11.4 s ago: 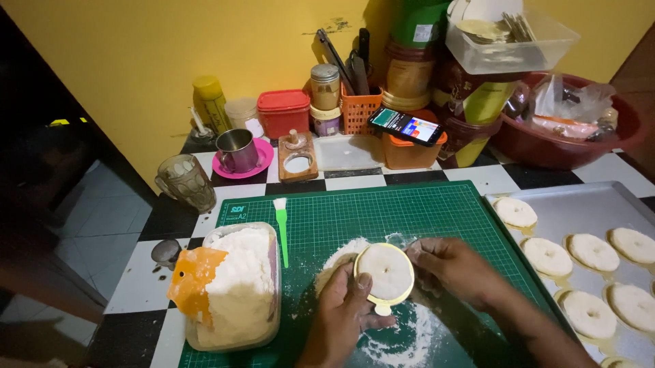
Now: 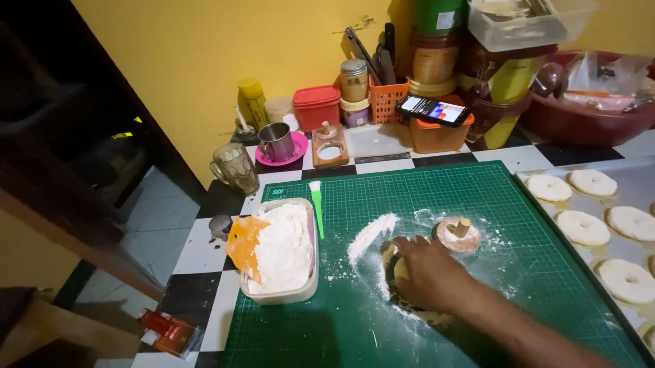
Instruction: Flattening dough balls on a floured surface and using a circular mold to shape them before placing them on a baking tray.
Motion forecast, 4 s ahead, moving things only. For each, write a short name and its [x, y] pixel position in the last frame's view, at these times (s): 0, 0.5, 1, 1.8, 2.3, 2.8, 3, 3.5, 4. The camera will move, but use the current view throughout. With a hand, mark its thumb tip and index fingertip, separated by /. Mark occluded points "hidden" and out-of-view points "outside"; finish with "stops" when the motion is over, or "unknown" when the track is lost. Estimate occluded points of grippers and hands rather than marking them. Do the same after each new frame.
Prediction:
wooden dough press with knob: [458, 234] [449, 234] [405, 273] [411, 278] [412, 280] [412, 280] [413, 285] [417, 272] [415, 276]
right hand: [398, 285]/[395, 241] [450, 235]/[457, 216] [408, 271]/[408, 264] [416, 275]/[414, 265] [421, 282]/[416, 271] [413, 279]/[414, 270] [408, 282]/[412, 279] [420, 267]/[415, 269] [427, 276]/[418, 268]

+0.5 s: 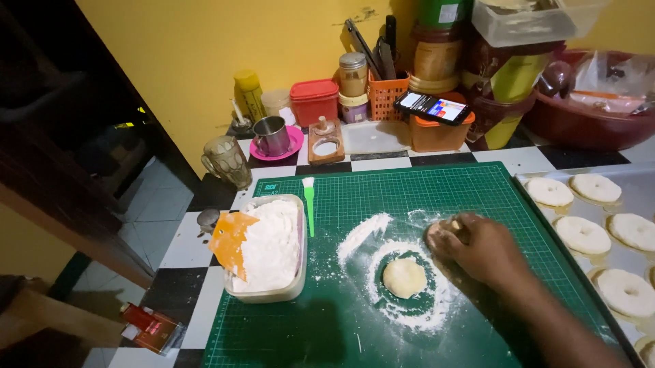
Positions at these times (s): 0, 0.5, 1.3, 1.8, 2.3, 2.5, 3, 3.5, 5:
wooden dough press with knob: [446, 236] [398, 274] [405, 280] [406, 281] [406, 282] [406, 287] [410, 274] [409, 278] [407, 279]
right hand: [446, 237]/[455, 218] [402, 272]/[402, 265] [410, 277]/[409, 266] [415, 284]/[410, 273] [406, 280]/[408, 272] [401, 284]/[405, 281] [413, 269]/[409, 271] [420, 278]/[412, 270] [413, 283]/[409, 265]

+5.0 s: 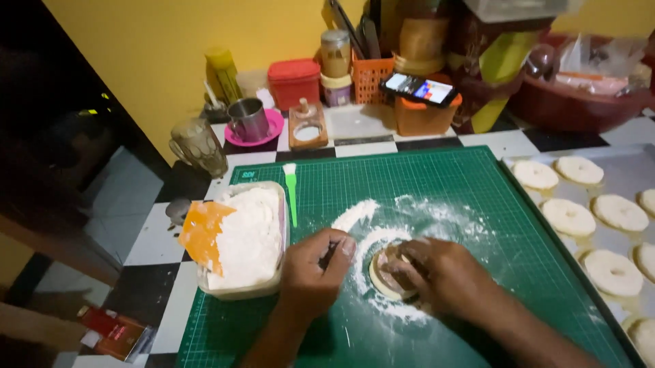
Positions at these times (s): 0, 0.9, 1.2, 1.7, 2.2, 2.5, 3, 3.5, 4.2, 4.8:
wooden dough press with knob: [394, 270] [437, 252] [437, 266] [442, 278] [415, 255] [392, 269] [439, 227] stops
pale dough ball: [381, 283] [381, 283] [381, 283] [381, 283] [381, 283] [381, 283] [381, 283] [385, 267] stops
right hand: [401, 273]/[396, 255] [446, 251]/[447, 253] [444, 262]/[453, 266] [443, 283]/[459, 284] [432, 246]/[420, 241] [399, 267]/[396, 261] [456, 224]/[452, 200] [417, 286]/[398, 278] [403, 285]/[417, 301] [402, 291]/[414, 299]

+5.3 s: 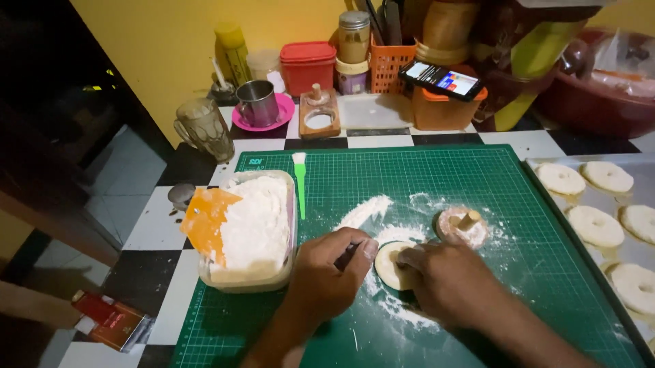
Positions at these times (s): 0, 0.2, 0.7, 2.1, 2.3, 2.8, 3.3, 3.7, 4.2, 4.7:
pale dough ball: [397, 265] [404, 271] [396, 264] [400, 273] [398, 271] [403, 282] [403, 266] [401, 269] [398, 257] [401, 278]
right hand: [411, 276]/[411, 283] [408, 276]/[405, 269] [407, 285]/[403, 278] [413, 275]/[407, 276] [413, 271]/[404, 268] [409, 273]/[406, 264] [421, 290]/[410, 254] [421, 287]/[409, 273] [421, 295]/[401, 270] [429, 299]/[408, 279]

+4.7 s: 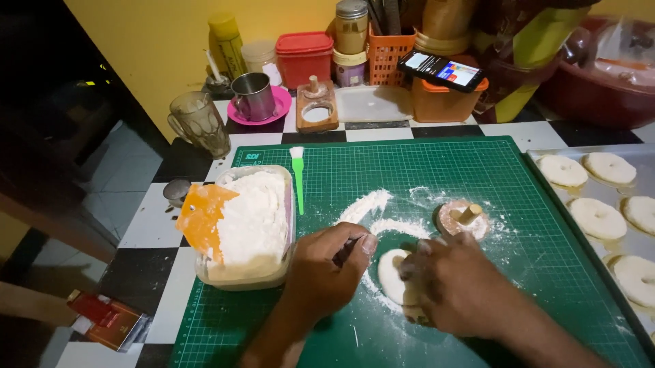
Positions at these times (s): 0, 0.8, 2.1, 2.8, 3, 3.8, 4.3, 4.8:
wooden dough press with knob: [463, 219] [453, 221] [399, 271] [432, 245] [456, 230] [458, 220] stops
right hand: [429, 295]/[407, 275] [458, 222]/[458, 208] [408, 273]/[401, 261] [437, 244]/[421, 243] [460, 231]/[462, 217] [386, 298]/[403, 227] [405, 295]/[397, 230] [419, 250]/[409, 259]

